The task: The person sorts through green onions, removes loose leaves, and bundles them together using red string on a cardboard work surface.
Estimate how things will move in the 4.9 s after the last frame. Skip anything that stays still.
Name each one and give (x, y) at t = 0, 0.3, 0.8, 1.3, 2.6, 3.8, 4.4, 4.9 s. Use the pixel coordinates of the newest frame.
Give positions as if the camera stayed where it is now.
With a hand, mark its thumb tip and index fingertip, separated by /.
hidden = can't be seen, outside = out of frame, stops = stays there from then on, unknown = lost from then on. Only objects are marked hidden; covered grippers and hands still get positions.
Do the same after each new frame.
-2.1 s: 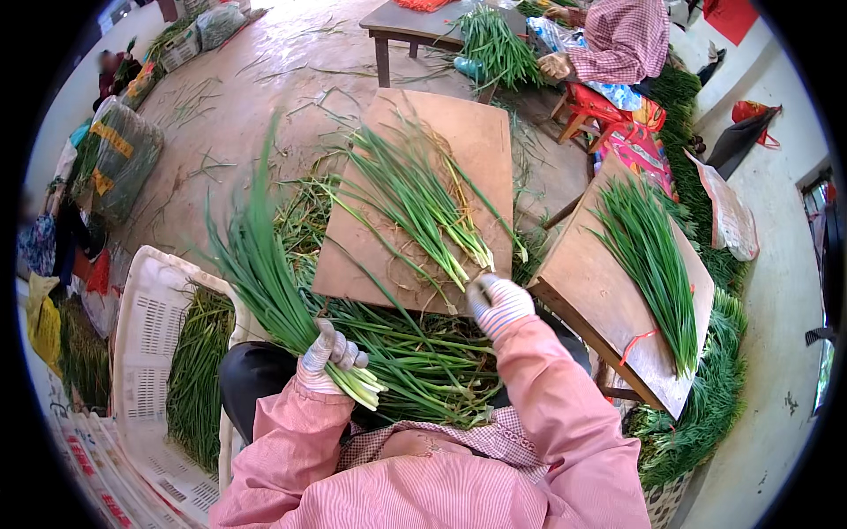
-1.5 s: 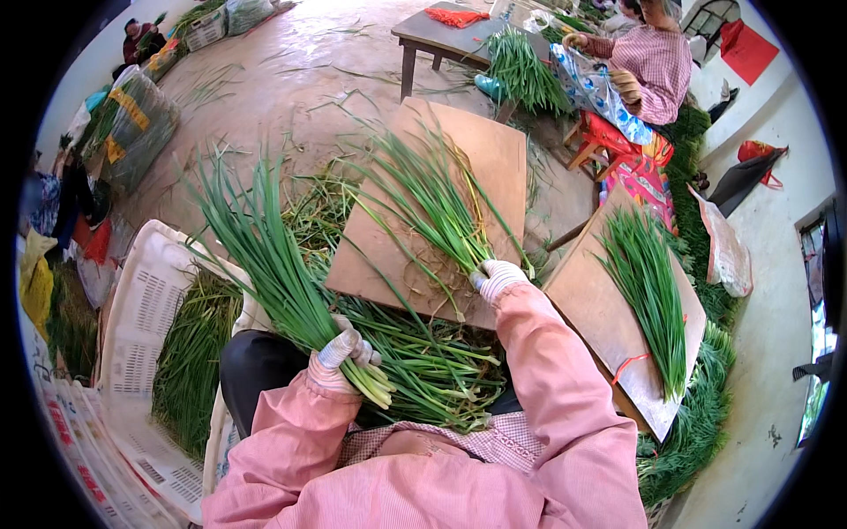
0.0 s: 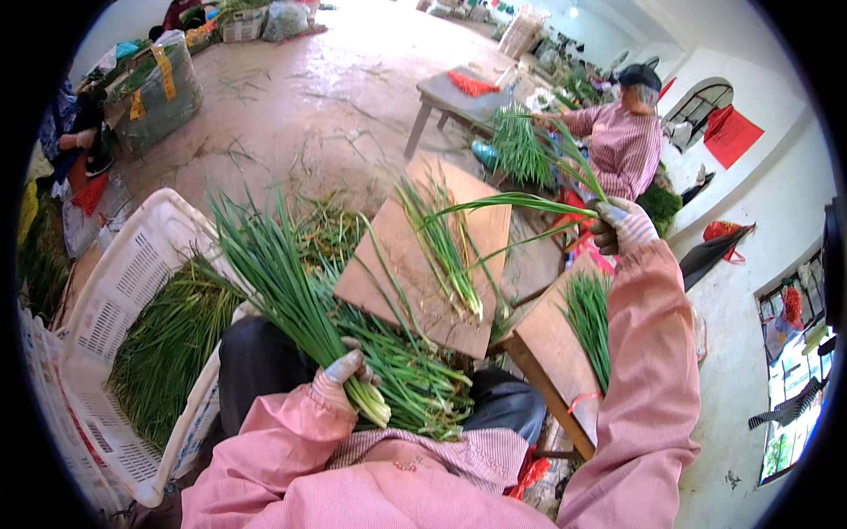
bunch of trimmed green onions: (291, 302) (325, 285) (325, 315) (336, 316) (318, 277) (312, 285) (345, 296) (283, 229)
loose yellowed green onion stalks: (443, 251) (443, 251) (443, 251) (443, 251) (443, 251) (443, 251) (443, 251) (428, 266)
small handful of green onions: (536, 202) (534, 268) (514, 242) hidden hidden hidden hidden hidden
small handful of green onions: hidden hidden hidden hidden (428, 255) (583, 190) hidden hidden
left hand: (355, 356)/(353, 344) (387, 356)/(392, 365) (393, 358)/(399, 369) (392, 350)/(398, 362) (357, 324)/(352, 305) (358, 324)/(354, 308) (376, 332)/(376, 310) (314, 285)/(305, 249)
right hand: (597, 200)/(589, 205) (566, 243)/(557, 245) (522, 289)/(516, 294) (372, 395)/(368, 388) (470, 305)/(475, 308) (634, 219)/(630, 221) (425, 384)/(416, 378) (477, 252)/(487, 243)

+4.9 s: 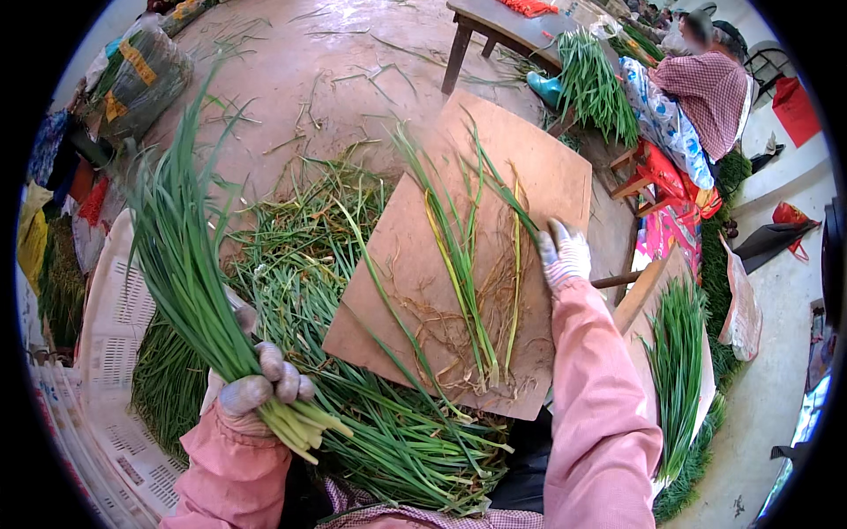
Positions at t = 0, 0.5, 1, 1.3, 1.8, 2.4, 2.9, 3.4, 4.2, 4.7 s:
bunch of trimmed green onions: (201, 298) (195, 332) (544, 382) (715, 278) (416, 225) (335, 358) (321, 376) (356, 375) (413, 458) (436, 461)
left hand: (261, 391)/(249, 310) (272, 404)/(257, 340) (496, 503)/(534, 453) (542, 391)/(562, 344) (525, 381)/(536, 318) (428, 372)/(432, 373) (409, 388)/(412, 396) (487, 445)/(465, 428) (420, 430)/(435, 440) (507, 471)/(504, 439)
right hand: (537, 239)/(552, 222) (356, 444)/(367, 405) (494, 525)/(496, 426) (629, 420)/(673, 359) (426, 357)/(484, 275) (476, 458)/(514, 408) (454, 474)/(473, 450) (489, 449)/(503, 426) (552, 522)/(554, 503) (589, 492)/(609, 440)

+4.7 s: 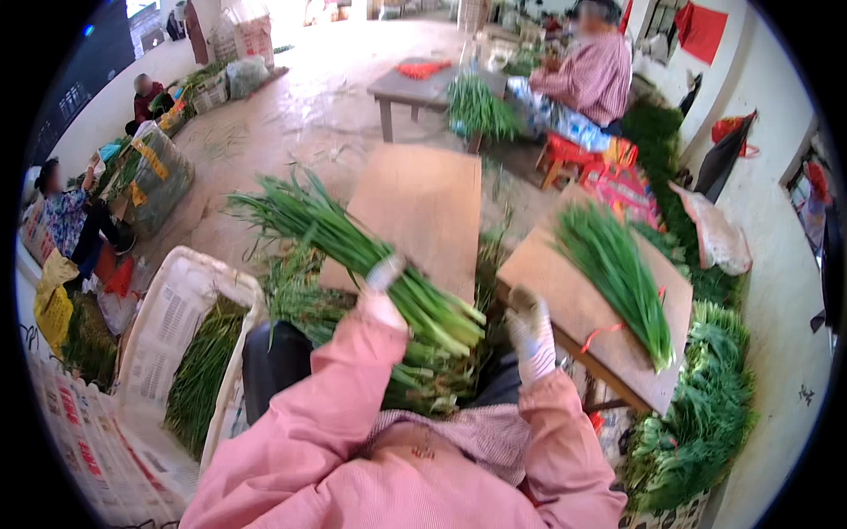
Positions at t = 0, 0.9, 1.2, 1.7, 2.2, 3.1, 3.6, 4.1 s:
bunch of trimmed green onions: (364, 258) (389, 270) (414, 295) (623, 269) (624, 289) (608, 280) (601, 275) (591, 271)
left hand: (402, 260)/(402, 255) (429, 310)/(437, 302) (421, 279)/(425, 269) (581, 195)/(588, 198) (619, 336)/(649, 313) (625, 348)/(648, 320) (624, 341)/(646, 312) (614, 336)/(640, 309)
right hand: (503, 313)/(516, 287) (449, 346)/(457, 308) (498, 391)/(499, 362) (654, 362)/(667, 331) (655, 366)/(655, 345) (627, 352)/(653, 316) (631, 356)/(652, 320) (620, 354)/(649, 320)

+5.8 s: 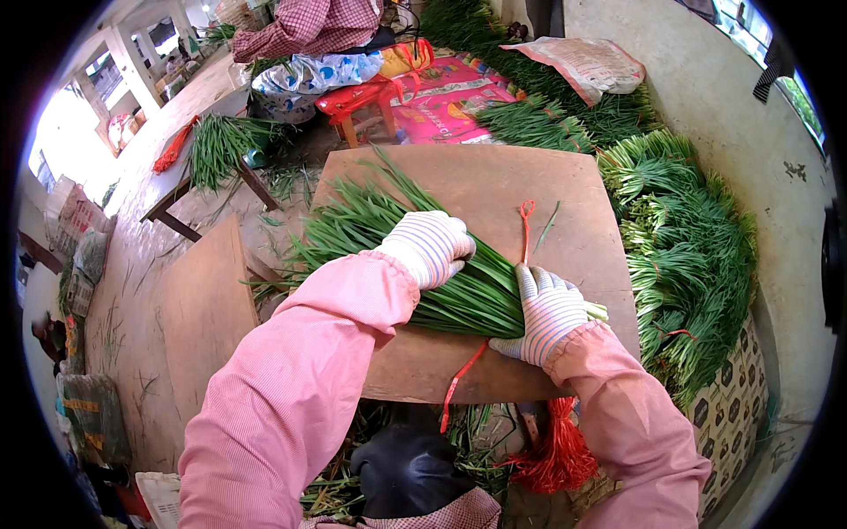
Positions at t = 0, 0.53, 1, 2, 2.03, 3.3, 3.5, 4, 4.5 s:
bunch of trimmed green onions: (437, 280) (423, 276) (402, 264) (313, 348) (313, 348) (313, 348) (313, 348) hidden hidden
left hand: (458, 260)/(463, 252) (400, 209)/(398, 204) (275, 466)/(268, 453) outside outside outside outside outside/(231, 528) (265, 507)/(239, 502)
right hand: (506, 339)/(530, 267) (506, 339)/(530, 267) (508, 338)/(532, 262) (307, 509)/(269, 482) (303, 507)/(266, 480) (214, 497)/(197, 475) (209, 511)/(194, 503) (191, 489)/(173, 480) (191, 489)/(176, 479)

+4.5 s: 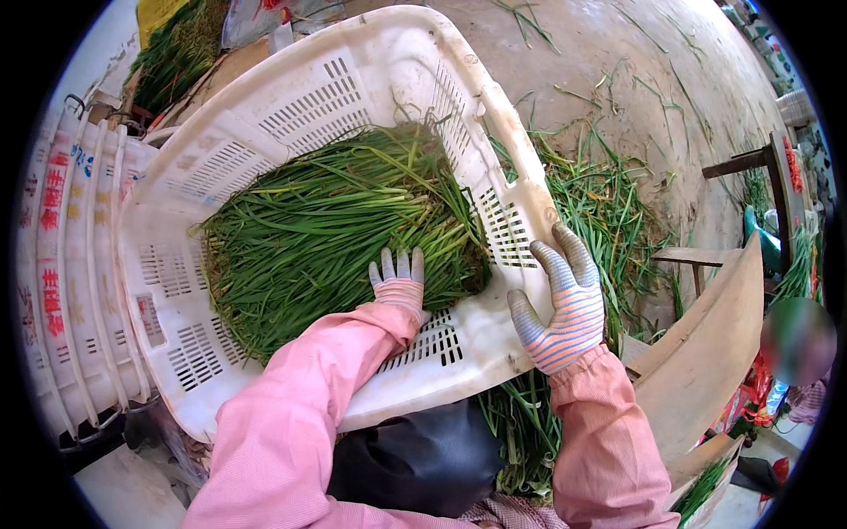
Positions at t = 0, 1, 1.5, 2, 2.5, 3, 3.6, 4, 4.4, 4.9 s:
large bunch of untrimmed green onions: hidden (392, 253) (396, 257) (402, 267) (408, 269) (409, 274) (410, 275) (338, 271) (372, 256) (386, 246)
left hand: (427, 312)/(415, 251) (376, 248)/(371, 198) (381, 254)/(380, 206) (410, 296)/(415, 255) (384, 240)/(375, 190) (394, 270)/(391, 247) (428, 283)/(410, 240) (330, 302)/(355, 242) (379, 271)/(382, 218) (387, 211)/(385, 189)
right hand: (523, 295)/(540, 245) (527, 292)/(541, 247) (416, 275)/(453, 254) (454, 223)/(460, 235) (451, 234)/(458, 242) (459, 238)/(461, 246) (455, 234)/(451, 235) (338, 261)/(352, 222) (383, 211)/(399, 193) (430, 175)/(420, 178)

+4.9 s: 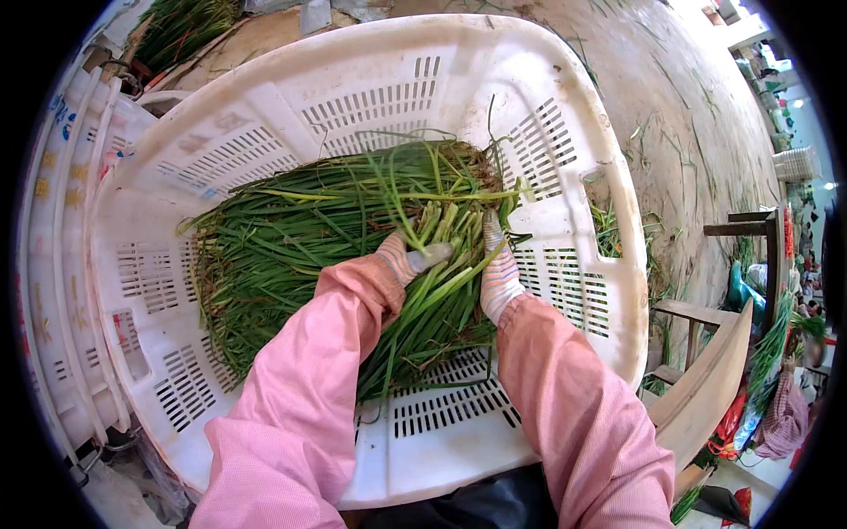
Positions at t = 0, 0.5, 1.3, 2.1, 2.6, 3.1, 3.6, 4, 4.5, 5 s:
large bunch of untrimmed green onions: (430, 284) (418, 284) (413, 280) hidden (706, 408) (709, 420) (712, 427) (710, 403) (715, 410) (704, 414)
left hand: (445, 249)/(434, 217) (431, 269)/(425, 217) (442, 328)/(414, 248) unknown
right hand: (492, 213)/(472, 211) (505, 201)/(460, 197) (408, 268)/(433, 207) unknown

